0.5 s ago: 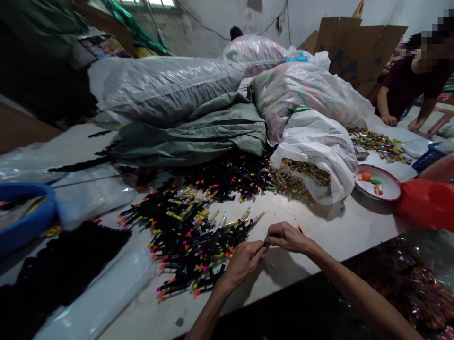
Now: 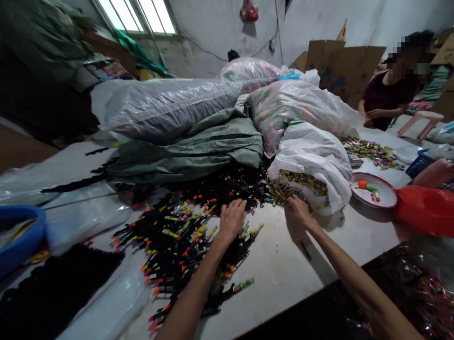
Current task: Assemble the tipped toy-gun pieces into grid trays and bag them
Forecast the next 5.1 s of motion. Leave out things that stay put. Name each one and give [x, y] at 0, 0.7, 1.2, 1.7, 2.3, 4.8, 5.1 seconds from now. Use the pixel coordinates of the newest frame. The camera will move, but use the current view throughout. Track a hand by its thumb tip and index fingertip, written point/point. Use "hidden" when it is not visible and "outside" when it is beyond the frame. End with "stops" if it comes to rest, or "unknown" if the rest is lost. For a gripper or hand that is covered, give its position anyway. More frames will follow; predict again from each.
black plastic toy-gun piece: hidden [258, 218] [266, 239] [267, 245] hidden hidden hidden
small colorful tube tip: hidden [272, 217] [273, 234] [273, 241] hidden hidden hidden
black plastic toy-gun piece: hidden hidden hidden hidden hidden [235, 236] [257, 254]
small colorful tube tip: hidden hidden hidden hidden hidden [262, 224] [265, 248]
left hand: [243, 215]/[245, 205] [258, 222]/[263, 219] [269, 242]/[271, 242] [269, 248]/[270, 248] [240, 228]/[239, 223] [246, 235]/[246, 238] [262, 255]/[265, 260]
right hand: [288, 208]/[285, 205] [272, 215]/[273, 219] [276, 236]/[272, 237] [275, 244]/[271, 244] [283, 210]/[287, 210] [259, 224]/[260, 225] [265, 250]/[264, 248]

